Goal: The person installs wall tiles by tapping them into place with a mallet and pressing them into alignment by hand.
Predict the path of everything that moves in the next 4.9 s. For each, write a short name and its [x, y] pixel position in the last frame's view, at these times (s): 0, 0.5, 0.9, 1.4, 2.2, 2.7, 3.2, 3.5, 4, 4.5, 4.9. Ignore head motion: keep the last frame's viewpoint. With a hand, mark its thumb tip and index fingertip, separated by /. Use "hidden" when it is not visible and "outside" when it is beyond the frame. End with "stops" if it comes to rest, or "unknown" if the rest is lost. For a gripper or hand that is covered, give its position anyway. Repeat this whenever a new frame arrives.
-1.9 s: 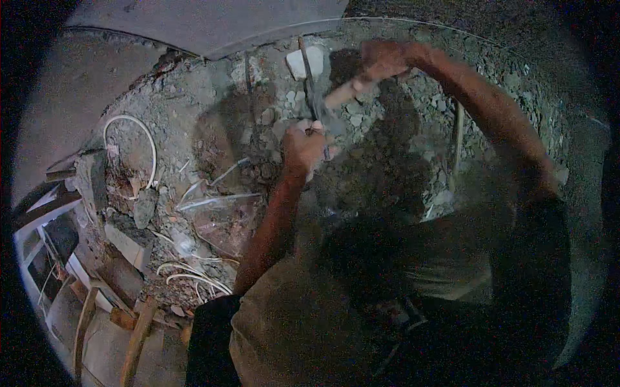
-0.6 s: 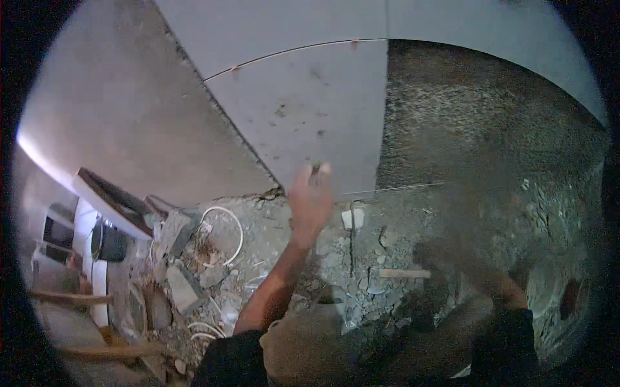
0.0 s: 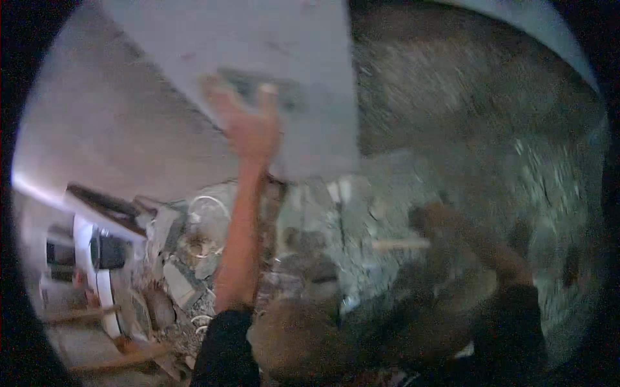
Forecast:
rubber mallet with wooden handle: [449, 212] [449, 212] [449, 212] [443, 195] [253, 104] [235, 81] [236, 81] [247, 80] [234, 109] [320, 131] [303, 91]
left hand: [274, 87]/[213, 77] [300, 101]/[287, 89] [315, 118]/[311, 104] [229, 124]/[192, 96] [278, 119]/[254, 103] [281, 115]/[243, 92] [288, 119]/[251, 102] [279, 107]/[235, 88] [264, 127]/[228, 104] [258, 96]/[203, 60] [260, 101]/[221, 55]
right hand: [420, 221]/[420, 215] [456, 256]/[462, 248] [447, 241]/[455, 242] [460, 196]/[462, 194] [298, 105]/[317, 90] [281, 85]/[305, 70] [282, 86]/[305, 71] [285, 82]/[312, 68] [284, 117]/[305, 105] [335, 168]/[348, 174] [330, 119]/[347, 124]

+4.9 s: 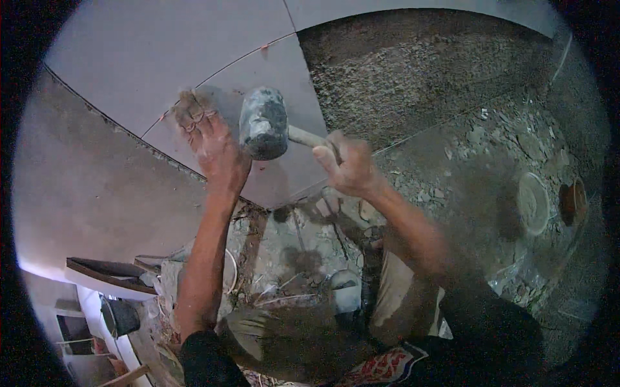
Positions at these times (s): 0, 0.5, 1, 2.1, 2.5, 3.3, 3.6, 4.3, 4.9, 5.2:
rubber mallet with wooden handle: [286, 132] [293, 108] [319, 108] [262, 137] [253, 128] [344, 235] [356, 222] [384, 220] [398, 230] [398, 225]
left hand: [248, 145]/[203, 111] [256, 141]/[204, 104] [266, 127]/[197, 95] [220, 162]/[177, 146] [215, 166]/[181, 151] [292, 175]/[278, 181] [299, 201]/[289, 202] [287, 208]/[297, 201] [251, 231]/[256, 232] [257, 221]/[256, 222]
right hand: [314, 152]/[329, 151] [317, 130]/[330, 131] [332, 134]/[338, 136] [287, 152]/[304, 148] [280, 143]/[297, 130] [373, 225]/[377, 212] [385, 220]/[389, 206] [411, 210]/[412, 200] [433, 222]/[440, 211] [428, 214]/[428, 201]

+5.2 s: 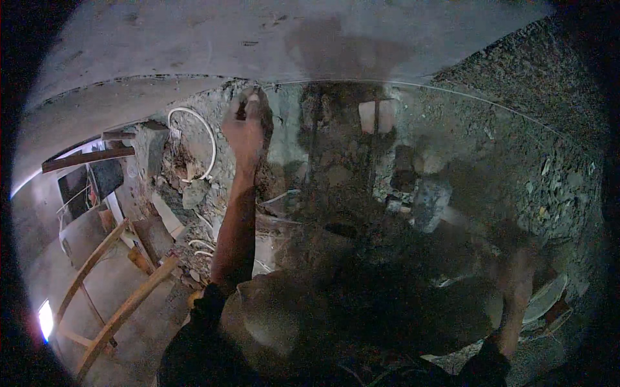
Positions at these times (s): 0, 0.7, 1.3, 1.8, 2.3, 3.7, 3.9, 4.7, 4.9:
rubber mallet with wooden handle: [446, 214] [471, 197] stops
large light gray wall tile: [310, 34] [310, 34] [321, 51] [324, 57] [327, 68] [318, 70] stops
flat metal scraper: hidden hidden hidden hidden hidden hidden hidden [411, 271] [415, 289]
left hand: [253, 98]/[255, 97] [279, 79]/[265, 75] [272, 76]/[262, 69] [275, 73]/[263, 67] [281, 72]/[267, 64] [292, 106]/[279, 89] [374, 112]/[367, 88] [455, 211]/[468, 189] [454, 206]/[454, 188]
right hand: [485, 251]/[497, 227] [489, 216]/[499, 201] [443, 77]/[452, 70] [446, 66]/[458, 66] [463, 77]/[457, 63] [474, 260]/[479, 263] [475, 266]/[483, 267] [403, 284]/[411, 277] [407, 303]/[418, 300]

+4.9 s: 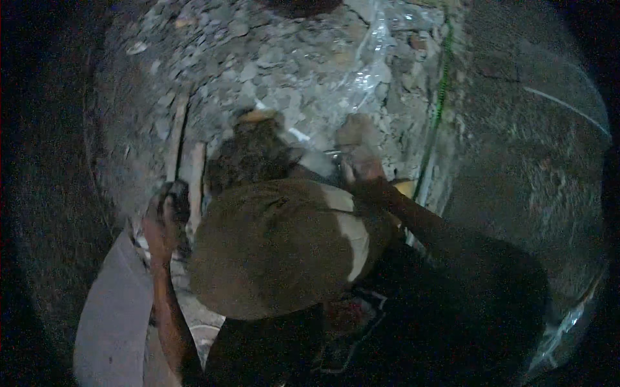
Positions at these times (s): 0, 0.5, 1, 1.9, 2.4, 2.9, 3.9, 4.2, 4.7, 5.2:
flat metal scraper: [325, 163] [232, 212] [133, 271] [166, 310] [166, 309] [160, 308] [157, 298] [158, 300] [158, 301] [157, 296]
left hand: [169, 201]/[165, 191] [183, 239]/[172, 221] [143, 281]/[145, 255] [172, 318]/[171, 314] [176, 318]/[173, 317] [166, 314]/[165, 313] [161, 304]/[159, 301] [161, 307]/[159, 303] [163, 306]/[160, 304] [161, 301]/[160, 300]
right hand: [345, 172]/[345, 155] [278, 113]/[274, 93] [157, 274]/[147, 261] [131, 227]/[127, 214] [132, 222]/[125, 205] [129, 242]/[127, 223] [127, 231]/[120, 213] [128, 239]/[124, 222] [128, 237]/[117, 221] [128, 248]/[121, 231]

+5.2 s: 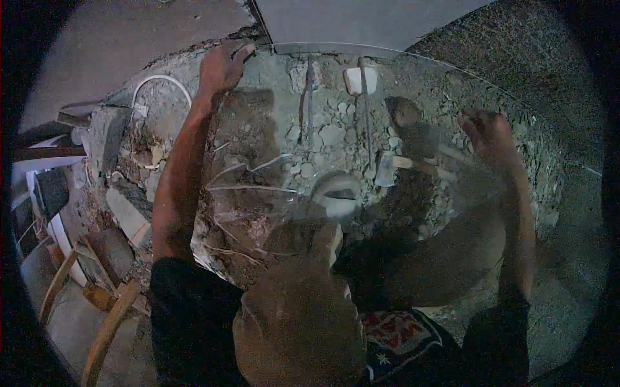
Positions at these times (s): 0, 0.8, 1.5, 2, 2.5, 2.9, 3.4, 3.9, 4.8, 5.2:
large light gray wall tile: [354, 21] [354, 21] [354, 21] [354, 21] [354, 21] [354, 21] [354, 21] [354, 21] outside [371, 4]
flat metal scraper: [256, 45] [254, 44] [258, 41] [254, 43] [255, 44] [235, 43] [302, 79] [460, 95] hidden hidden
left hand: [249, 50]/[241, 45] [255, 51]/[245, 45] [256, 51]/[240, 51] [251, 55]/[239, 50] [254, 49]/[244, 42] [227, 56]/[219, 49] [301, 111]/[298, 105] [417, 132]/[410, 131] [264, 44]/[255, 44] [274, 36]/[255, 38]
right hand: [465, 121]/[467, 116] [464, 118]/[472, 121] [465, 121]/[471, 119] [461, 118]/[468, 111] [465, 118]/[471, 120] [467, 123]/[476, 129] [440, 130]/[440, 122] [456, 107]/[447, 113] [431, 157]/[426, 145] [446, 136]/[448, 131]

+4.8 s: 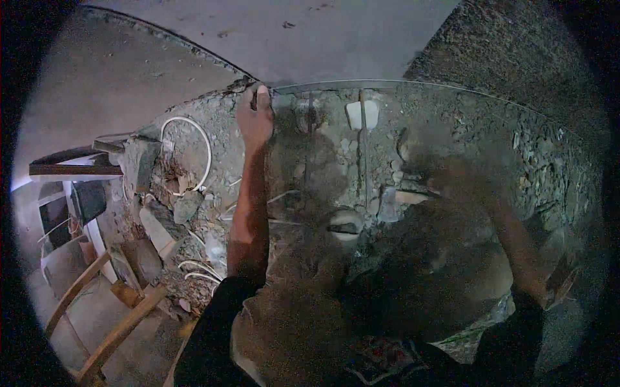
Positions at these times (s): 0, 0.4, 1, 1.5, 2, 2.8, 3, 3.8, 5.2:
large light gray wall tile: [305, 37] [321, 49] [322, 65] [302, 68] [298, 67] [295, 68] [306, 69] [307, 66] [296, 74]
left hand: [266, 86]/[261, 84] [274, 77]/[263, 77] [273, 73]/[257, 76] [267, 73]/[256, 77] [268, 74]/[260, 77] [277, 80]/[261, 78] [290, 83]/[276, 81] [291, 83]/[278, 83] [285, 85]/[274, 84]
right hand: [438, 192]/[436, 178] [457, 167]/[460, 161] [444, 160]/[448, 149] [287, 100]/[282, 105] [312, 90]/[294, 82] [308, 90]/[294, 85] [307, 90]/[300, 89] [294, 90]/[289, 88] [297, 90]/[293, 90]

